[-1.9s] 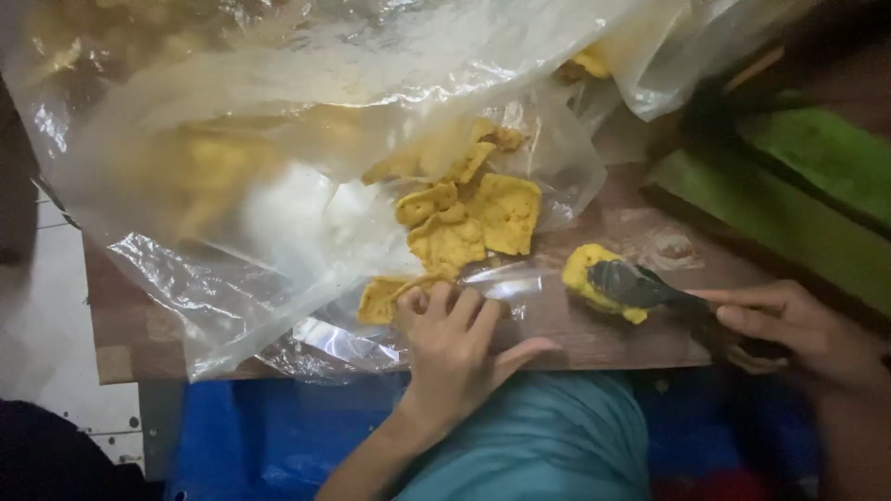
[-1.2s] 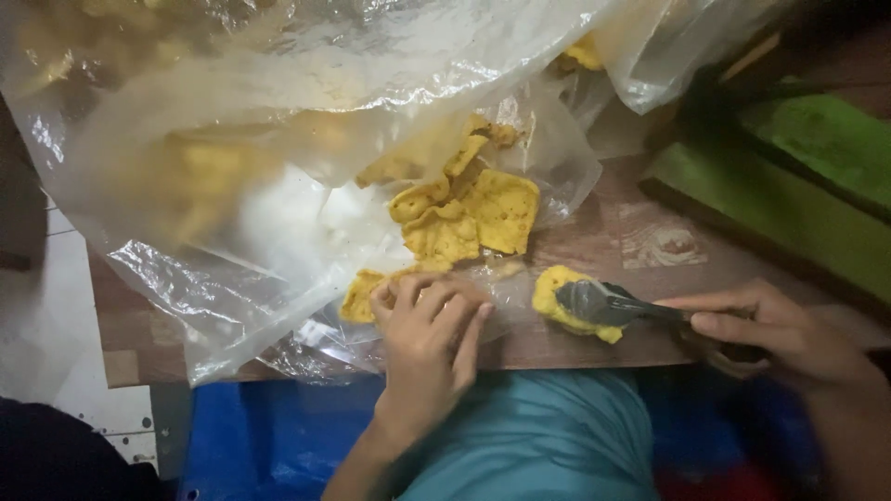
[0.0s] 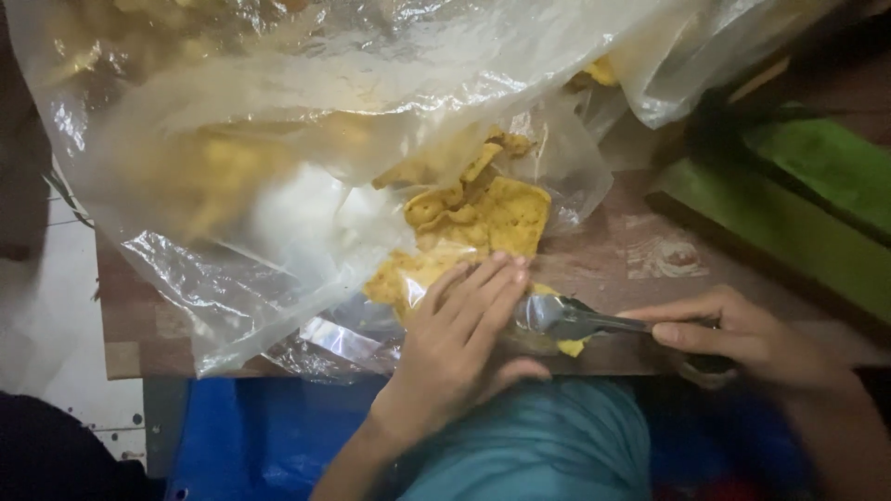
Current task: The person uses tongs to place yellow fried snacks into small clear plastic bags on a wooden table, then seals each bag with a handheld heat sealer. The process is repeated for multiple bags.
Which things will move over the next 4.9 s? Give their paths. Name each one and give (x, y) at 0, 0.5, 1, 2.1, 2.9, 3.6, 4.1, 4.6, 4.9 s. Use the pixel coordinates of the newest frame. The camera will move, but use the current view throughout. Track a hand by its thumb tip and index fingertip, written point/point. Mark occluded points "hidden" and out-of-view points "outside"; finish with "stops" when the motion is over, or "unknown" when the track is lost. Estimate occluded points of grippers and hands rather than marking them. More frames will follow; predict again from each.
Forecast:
metal tongs: (620, 324) (635, 330) (613, 322) (604, 328) (647, 357) (572, 222) (588, 196) (639, 198) (571, 143)
small clear plastic bag: (459, 295) (460, 294) (463, 299) (476, 303) (441, 314) (392, 359) (491, 437) (436, 386) (382, 343)
yellow fried snack: (550, 315) (541, 314) (494, 287) (470, 296) (436, 309) (394, 358) (494, 445) (443, 391) (385, 343)
left hand: (560, 370)/(525, 278) (518, 300)/(529, 277) (554, 337)/(576, 311) (425, 301)/(445, 267) (470, 320)/(451, 288) (354, 366)/(400, 317) (471, 484)/(502, 378) (442, 430)/(449, 348) (373, 385)/(391, 301)
right hand: (656, 341)/(619, 324) (685, 347)/(628, 331) (649, 339)/(618, 321) (639, 356)/(605, 314) (686, 408)/(647, 324) (587, 259)/(584, 194) (610, 222)/(599, 182) (659, 232)/(654, 179) (573, 178)/(579, 115)

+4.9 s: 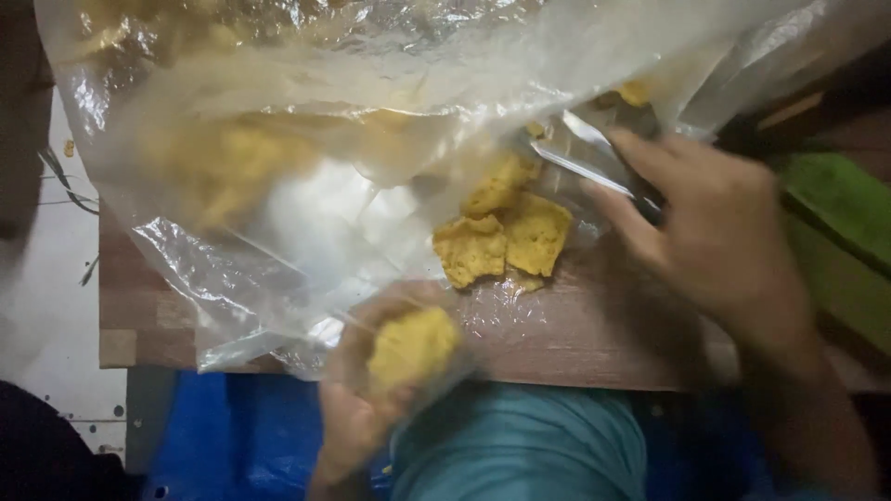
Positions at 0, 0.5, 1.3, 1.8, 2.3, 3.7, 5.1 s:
metal tongs: (596, 160) (554, 140) (593, 140) (605, 151) (618, 178) (692, 231) (548, 112)
small clear plastic bag: (411, 345) (390, 262) (468, 339) (485, 338) (491, 336) (511, 343) (435, 193)
yellow fried snack: (414, 345) (388, 254) (469, 346) (485, 349) (491, 343) (511, 353) (432, 183)
left hand: (405, 386)/(416, 304) (391, 264)/(373, 215) (472, 373)/(473, 301) (495, 376)/(493, 311) (502, 368)/(500, 306) (525, 379)/(527, 327) (418, 192)/(416, 152)
right hand: (596, 194)/(605, 133) (559, 174)/(579, 89) (565, 144)/(580, 135) (597, 177)/(623, 114) (607, 219)/(639, 159) (717, 278)/(720, 231) (531, 137)/(552, 32)

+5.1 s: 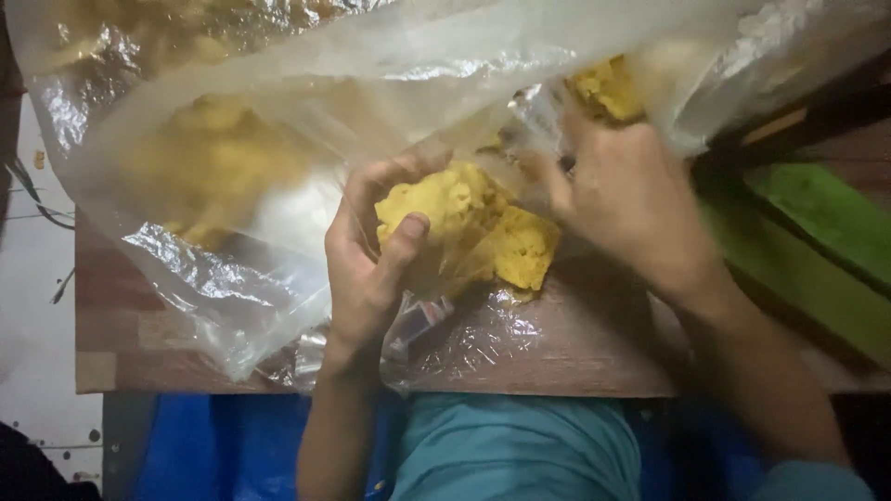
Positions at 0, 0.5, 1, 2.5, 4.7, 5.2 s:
metal tongs: (543, 132) (564, 138) (543, 144) (739, 385) (784, 364) (772, 364)
small clear plastic bag: (439, 216) (434, 225) (431, 222) (536, 391) (543, 368) (547, 371)
yellow fried snack: (436, 206) (431, 211) (428, 211) (530, 394) (543, 375) (541, 378)
yellow fried snack: hidden hidden hidden (634, 348) (639, 283) (639, 283)
left hand: (423, 216)/(419, 175) (426, 217)/(421, 175) (421, 219)/(420, 176) (551, 447)/(551, 356) (554, 406)/(548, 313) (557, 418)/(554, 327)
right hand: (527, 157)/(546, 56) (570, 159)/(600, 130) (544, 183)/(554, 113) (834, 426)/(769, 365) (842, 439)/(867, 343) (819, 402)/(794, 427)

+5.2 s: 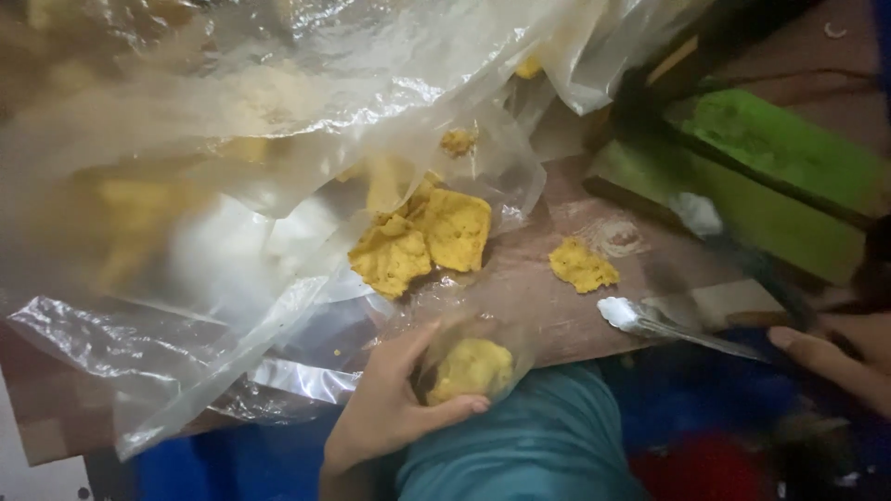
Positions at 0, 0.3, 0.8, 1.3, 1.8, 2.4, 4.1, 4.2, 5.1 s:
metal tongs: (724, 299) (715, 321) (685, 321) (680, 327) (665, 314) (646, 308) hidden hidden (749, 285)
small clear plastic bag: (476, 362) (474, 361) (472, 356) (472, 355) (471, 352) (477, 359) (477, 365) (478, 365) (483, 342)
yellow fried snack: (471, 370) (469, 369) (470, 364) (471, 363) (469, 360) (476, 367) (477, 371) (478, 372) (487, 358)
yellow fried snack: (582, 264) (582, 264) (582, 264) (582, 264) (582, 264) (582, 264) hidden hidden (487, 320)
left hand: (491, 408)/(478, 314) (490, 407)/(481, 316) (487, 402)/(475, 313) (485, 396)/(475, 310) (484, 386)/(478, 312) (491, 398)/(485, 312) (492, 406)/(494, 317) (494, 409)/(496, 319) (475, 390)/(462, 299)
right hand: (770, 330)/(752, 357) (766, 365)/(764, 375) (713, 379)/(691, 327) (765, 324)/(713, 330) (751, 335)/(697, 348) (649, 370)/(721, 345) unknown

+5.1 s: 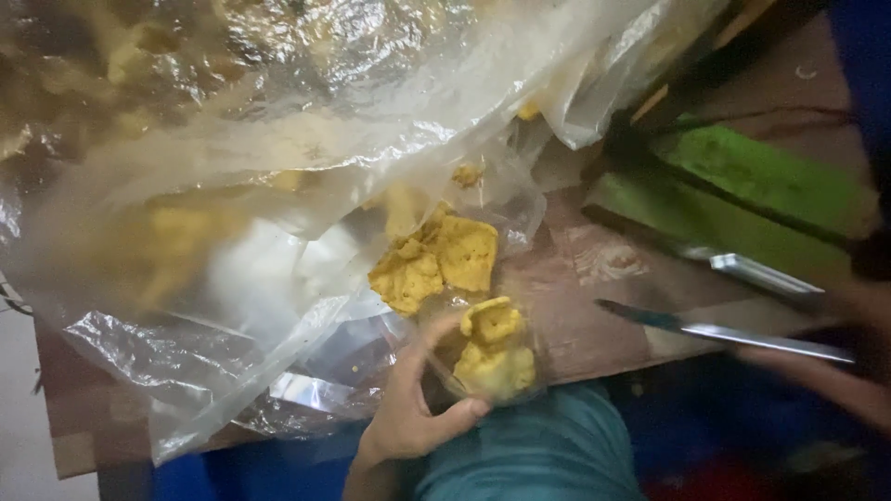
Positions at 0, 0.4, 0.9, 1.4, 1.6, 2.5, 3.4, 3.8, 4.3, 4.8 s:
metal tongs: (745, 306) (583, 276) (563, 216) stops
small clear plastic bag: (490, 355) (472, 339) (474, 334) (462, 307) (475, 306) (488, 291) (546, 299) (638, 290) (846, 250) outside
yellow fried snack: (494, 370) (479, 357) (483, 342) (461, 323) (478, 315) (492, 310) (542, 311) (633, 299) (829, 261) (887, 232)
yellow fried snack: (491, 320) (451, 314) (454, 315) (456, 294) (464, 292) (480, 278) (553, 288) (663, 274) outside outside
left hand: (483, 399)/(471, 316) (468, 364)/(453, 284) (488, 354)/(481, 297) (441, 285)/(425, 280) (418, 268)/(422, 273) (429, 265)/(426, 243) (479, 289)/(462, 257) (571, 252)/(572, 255) (851, 157)/(841, 153) outside
right hand: (781, 355)/(792, 288) (543, 321)/(605, 241) (489, 297)/(484, 250) (515, 244)/(507, 239) (524, 237)/(513, 235) (548, 242)/(548, 227) (620, 268)/(643, 240) (733, 258)/(731, 265) outside outside

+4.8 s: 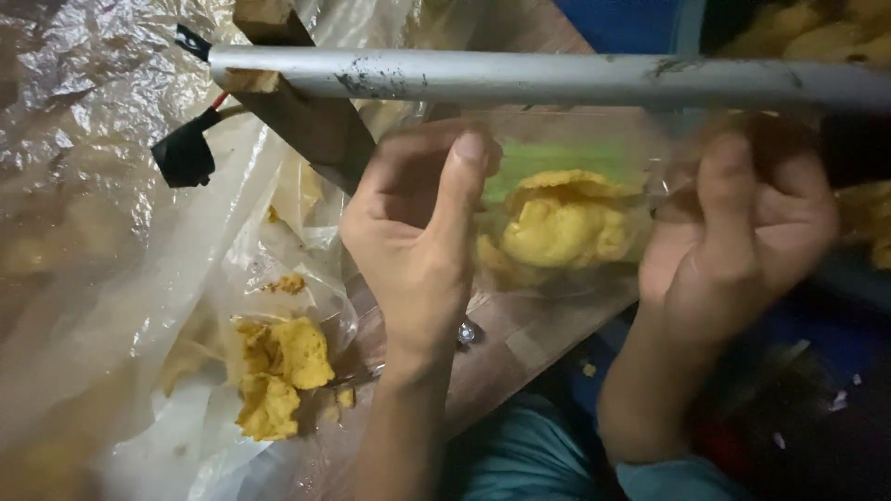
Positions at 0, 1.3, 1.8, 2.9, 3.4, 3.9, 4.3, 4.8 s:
small clear plastic bag: (568, 212) (534, 293) (479, 357) (481, 358) hidden hidden hidden hidden
yellow fried snack: (562, 232) (536, 307) hidden (484, 368) hidden hidden hidden hidden
yellow fried snack: (576, 185) (539, 272) hidden (475, 329) hidden hidden hidden hidden
left hand: (472, 139)/(479, 149) (457, 284)/(434, 246) (460, 347)/(461, 334) (358, 328)/(414, 316) (313, 384)/(364, 354) (308, 409)/(330, 384) (284, 493)/(269, 460) outside
right hand: (721, 146)/(724, 129) (644, 227)/(642, 224) (476, 342)/(482, 319) (529, 324)/(511, 292) outside/(884, 253) unknown

